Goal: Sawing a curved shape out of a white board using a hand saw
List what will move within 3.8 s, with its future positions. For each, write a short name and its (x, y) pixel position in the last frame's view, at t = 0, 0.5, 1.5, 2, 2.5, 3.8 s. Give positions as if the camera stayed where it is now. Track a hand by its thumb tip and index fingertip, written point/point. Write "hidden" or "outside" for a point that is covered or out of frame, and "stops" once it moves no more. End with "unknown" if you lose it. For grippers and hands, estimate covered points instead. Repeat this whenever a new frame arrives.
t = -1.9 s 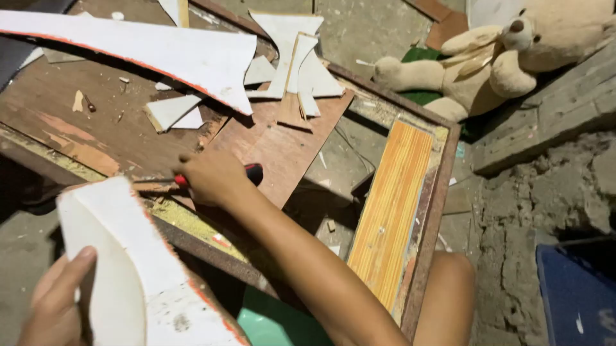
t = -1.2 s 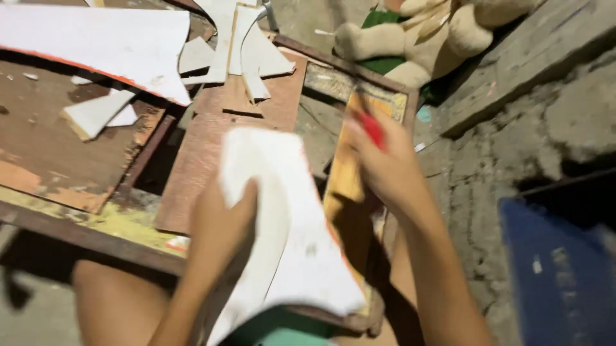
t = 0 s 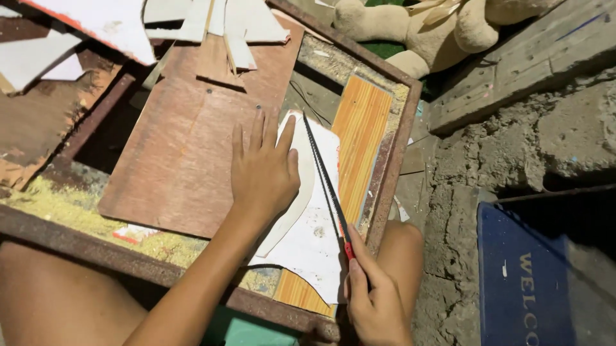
hand saw with red and black handle: (337, 210) (339, 218) (347, 246) (334, 234) (346, 274) (333, 266)
right hand: (352, 263)/(350, 226) (355, 271)/(350, 237) (364, 301)/(357, 262) (348, 294)/(344, 261) (348, 337)/(350, 307) (343, 324)/(343, 287)

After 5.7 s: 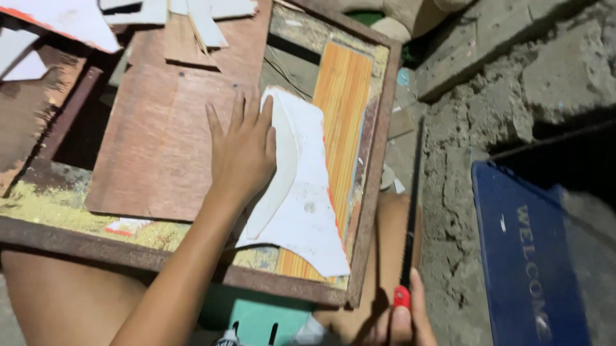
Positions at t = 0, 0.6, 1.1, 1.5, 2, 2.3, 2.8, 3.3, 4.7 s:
hand saw with red and black handle: (409, 245) (339, 225) (333, 206) (350, 201) (360, 199) (354, 199) (338, 200) (337, 202) (343, 233)
left hand: (271, 132)/(268, 98) (282, 136)/(272, 97) (283, 136)/(275, 98) (283, 135)/(277, 97) (284, 136)/(283, 99) (285, 135)/(285, 99) (286, 133)/(285, 97) (287, 132)/(279, 95) (288, 133)/(279, 98)
right hand: (402, 309)/(416, 273) (353, 258)/(342, 246) (354, 250)/(345, 219) (366, 246)/(366, 217) (377, 246)/(371, 218) (373, 247)/(366, 219) (361, 246)/(351, 220) (356, 248)/(349, 222) (358, 259)/(355, 252)

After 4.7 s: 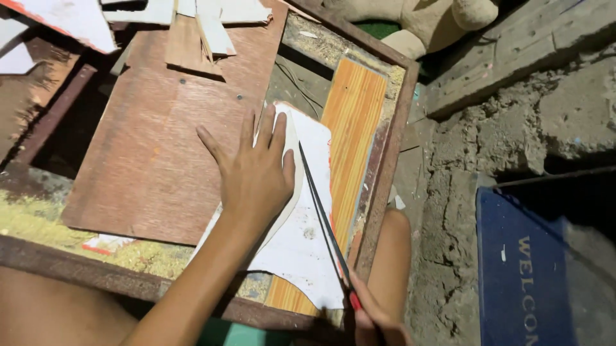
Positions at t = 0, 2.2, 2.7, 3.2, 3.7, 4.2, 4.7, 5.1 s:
hand saw with red and black handle: (339, 255) (421, 262) (391, 257) (375, 253) (373, 255) (375, 254) stops
curved off-white template piece: (291, 195) (262, 169) (285, 171) (287, 178) (291, 177) (289, 178) (290, 177) (291, 172)
left hand: (288, 152)/(281, 113) (280, 174)/(244, 110) (300, 175)/(276, 126) (299, 187)/(283, 125) (303, 187)/(288, 128) (303, 188)/(290, 129) (302, 186)/(288, 129) (299, 182)/(287, 129)
right hand: (353, 284)/(350, 277) (418, 319)/(423, 289) unknown

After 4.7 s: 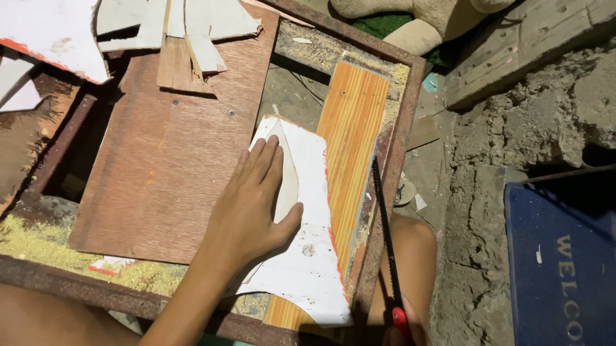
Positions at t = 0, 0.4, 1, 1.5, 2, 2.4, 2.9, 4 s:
hand saw with red and black handle: (392, 265) (391, 266) (391, 268) (393, 267) (377, 238) (372, 243) (361, 253) (329, 227)
right hand: (401, 323)/(399, 293) (399, 321)/(400, 293) (404, 319)/(396, 293) (399, 317)/(397, 293) (400, 302)/(388, 267) (392, 306)/(380, 272) (380, 309)/(371, 274) (350, 281)/(344, 245)

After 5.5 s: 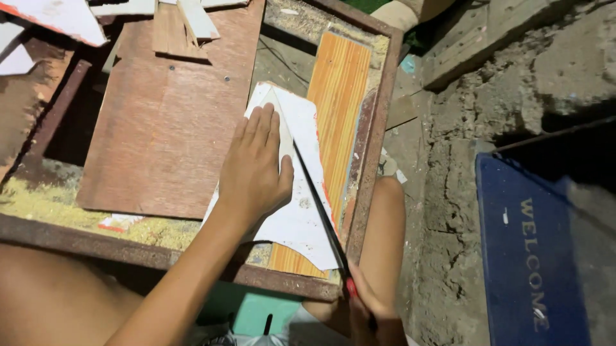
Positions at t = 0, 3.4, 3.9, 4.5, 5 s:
hand saw with red and black handle: (335, 245) hidden (407, 217) (406, 217) (393, 222)
left hand: (286, 162)/(275, 116) (297, 161)/(283, 122) (297, 162)/(284, 121) (293, 160)/(284, 121) (280, 155)/(261, 88)

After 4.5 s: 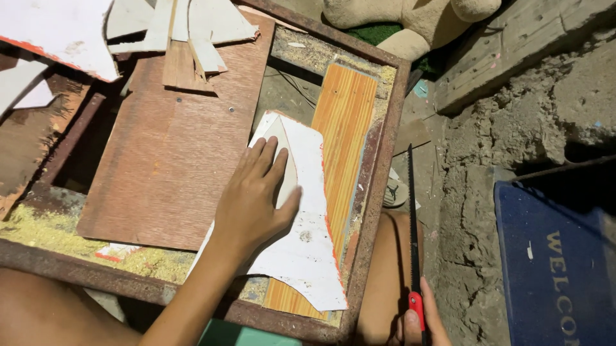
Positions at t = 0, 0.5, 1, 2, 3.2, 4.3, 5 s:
hand saw with red and black handle: (414, 254) (399, 260) (417, 266) (298, 228) (309, 221) (289, 245) (299, 241)
white board with orange edge and curved cutout: (292, 218) (293, 219) (291, 219) (265, 180) (261, 180) (263, 178) (265, 178)
curved off-white template piece: (286, 184) (287, 173) (273, 200) (245, 178) (246, 164) (248, 161) (250, 161)
left hand: (294, 190)/(286, 151) (282, 183)/(264, 117) (285, 180)/(313, 103) (244, 145)/(245, 143) (262, 182)/(244, 143) (254, 177)/(243, 145) (254, 175)/(241, 143)
right hand: (410, 313)/(423, 279) (402, 324)/(403, 291) (410, 330)/(422, 302) (318, 283)/(316, 238) (334, 278)/(326, 238) (301, 299)/(302, 253) (313, 294)/(312, 250)

